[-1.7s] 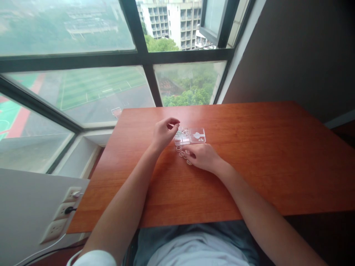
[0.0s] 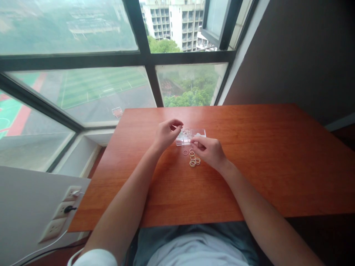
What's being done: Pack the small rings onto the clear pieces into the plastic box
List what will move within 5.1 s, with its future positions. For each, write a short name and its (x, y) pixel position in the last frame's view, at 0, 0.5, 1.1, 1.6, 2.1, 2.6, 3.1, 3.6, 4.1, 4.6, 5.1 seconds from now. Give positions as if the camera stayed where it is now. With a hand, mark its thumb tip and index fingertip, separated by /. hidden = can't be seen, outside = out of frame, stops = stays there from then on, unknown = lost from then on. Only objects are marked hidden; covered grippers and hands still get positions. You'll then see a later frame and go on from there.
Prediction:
small pink ring: (191, 141) (195, 134) (196, 135) (187, 127) hidden hidden hidden hidden hidden hidden hidden
small white ring: (197, 161) (197, 161) (197, 161) (197, 161) (197, 161) (197, 161) (197, 160) (197, 160) (196, 151) (201, 137) (200, 137)
left hand: (182, 127)/(183, 127) (185, 128)/(185, 129) (200, 135)/(198, 137) (187, 126)/(185, 127) (185, 127)/(184, 125) (183, 127)/(184, 126) (183, 127)/(184, 126) (183, 127)/(184, 126) (183, 127)/(184, 126) (190, 130)/(190, 131) (200, 139)/(199, 140)
right hand: (194, 145)/(191, 144) (198, 139)/(197, 139) (198, 139)/(197, 137) (198, 139)/(196, 138) (197, 140)/(196, 140) (198, 155)/(196, 156) (198, 155)/(198, 158) (201, 157)/(199, 160) (199, 150)/(198, 151) (203, 138)/(201, 138) (203, 138)/(201, 138)

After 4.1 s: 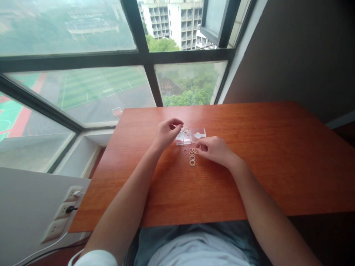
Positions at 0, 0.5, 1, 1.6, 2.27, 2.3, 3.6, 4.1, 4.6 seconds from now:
small white ring: (196, 150) (201, 137) (199, 136) (182, 123) hidden hidden hidden hidden hidden
small white ring: (192, 151) (192, 151) (192, 151) (192, 151) (192, 151) (192, 151) (198, 136) (199, 136) (185, 130)
left hand: (182, 126)/(183, 125) (190, 129)/(189, 130) (200, 138)/(198, 140) (180, 124)/(179, 124) (181, 126)/(182, 125) (181, 126)/(181, 125) (184, 127)/(183, 127) (198, 138)/(198, 139) (184, 129)/(183, 130)
right hand: (198, 149)/(198, 151) (203, 137)/(200, 137) (202, 137)/(200, 138) (201, 139)/(199, 139) (199, 142)/(198, 141) (199, 143)/(197, 142) (200, 138)/(199, 137) stops

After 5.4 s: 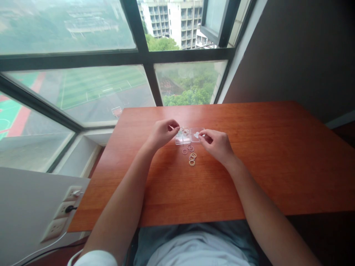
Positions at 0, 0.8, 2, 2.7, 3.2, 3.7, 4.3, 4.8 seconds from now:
small yellow ring: (192, 157) (192, 157) (192, 156) (194, 152) (196, 153) (200, 136) (196, 139) (182, 135)
left hand: (179, 128)/(179, 129) (178, 135)/(177, 134) (179, 133)/(180, 134) (180, 133)/(181, 134) (180, 133)/(181, 134) (182, 135)/(183, 136) (196, 139)/(195, 140) (181, 135)/(182, 137)
right hand: (201, 137)/(199, 137) (200, 139)/(197, 139) (195, 156)/(191, 155) (196, 148)/(194, 148) (198, 153)/(197, 154) (201, 137)/(201, 138) stops

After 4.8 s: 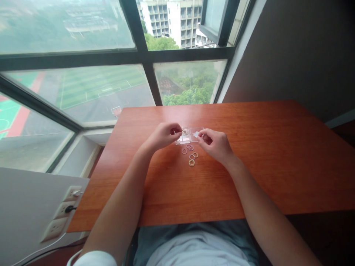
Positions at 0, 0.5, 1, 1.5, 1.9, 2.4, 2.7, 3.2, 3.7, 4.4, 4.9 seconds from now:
small yellow ring: (182, 134) (178, 141) (178, 141) (178, 141) (178, 141) hidden hidden hidden hidden hidden hidden
small yellow ring: (195, 154) (195, 154) (195, 154) (195, 153) (198, 136) (197, 136) (198, 137) (196, 137) (179, 126) (179, 140) hidden
left hand: (180, 135)/(181, 136) (175, 133)/(176, 135) (176, 131)/(177, 132) (176, 132)/(177, 132) (176, 132)/(178, 133) (198, 137)/(197, 140) (200, 138)/(198, 141) (197, 139)/(196, 141) (178, 125)/(177, 127) (178, 130)/(178, 132) (178, 130)/(179, 132)
right hand: (199, 139)/(199, 139) (198, 141)/(198, 141) (197, 151)/(195, 151) (198, 153)/(197, 154) (200, 139)/(199, 138) (198, 140)/(197, 139) (199, 139)/(197, 138) (199, 140)/(197, 139) (200, 139)/(198, 139) (199, 140)/(197, 139) (197, 142)/(195, 142)

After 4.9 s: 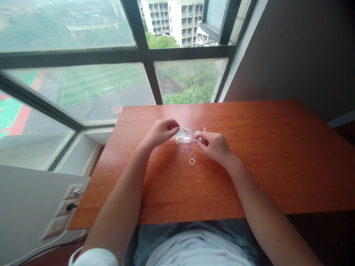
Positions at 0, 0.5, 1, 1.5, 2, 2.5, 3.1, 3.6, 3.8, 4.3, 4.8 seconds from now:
small yellow ring: (192, 162) (192, 161) (193, 153) (195, 136) (197, 136) (195, 136) (190, 137) (180, 137) (179, 139) (179, 139) hidden
left hand: (179, 129)/(179, 131) (178, 129)/(179, 130) (179, 129)/(180, 131) (187, 133)/(188, 134) (197, 138)/(196, 139) (194, 138)/(195, 139) (187, 139)/(189, 139) (177, 134)/(179, 134) stops
right hand: (197, 141)/(196, 141) (194, 162)/(190, 161) (194, 152)/(194, 153) (197, 139)/(196, 139) (197, 137)/(196, 138) (197, 137)/(197, 137) (196, 139)/(196, 140) (198, 139)/(197, 139) (198, 139)/(197, 140) (195, 144)/(194, 144) (195, 153)/(194, 154)

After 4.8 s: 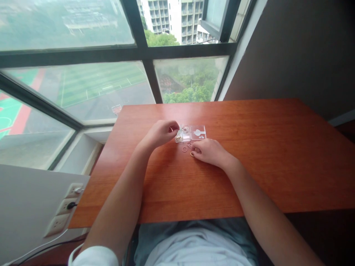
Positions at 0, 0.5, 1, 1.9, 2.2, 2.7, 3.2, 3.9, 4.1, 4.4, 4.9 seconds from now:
small yellow ring: (192, 153) (193, 145) (193, 137) (189, 134) (180, 135) (179, 137) (179, 137) hidden hidden hidden hidden
small pink ring: (190, 144) (190, 144) (190, 144) (190, 144) (190, 144) (190, 144) (192, 144) (192, 143) (192, 139) (192, 134) (194, 135)
left hand: (176, 132)/(179, 133) (179, 133)/(183, 134) (183, 133)/(186, 134) (189, 135)/(188, 137) (178, 132)/(178, 134) (176, 131)/(179, 132) (177, 132)/(180, 132) (177, 132)/(180, 133) (179, 133)/(182, 133) (186, 134)/(189, 134) (197, 136)/(195, 138)
right hand: (194, 152)/(194, 153) (195, 145)/(194, 145) (197, 141)/(196, 142) (199, 136)/(197, 135) (200, 136)/(198, 136) (198, 138)/(196, 137) (195, 147)/(194, 148) (194, 146)/(193, 146) (194, 142)/(193, 142) (195, 139)/(194, 139) (195, 139)/(194, 138)

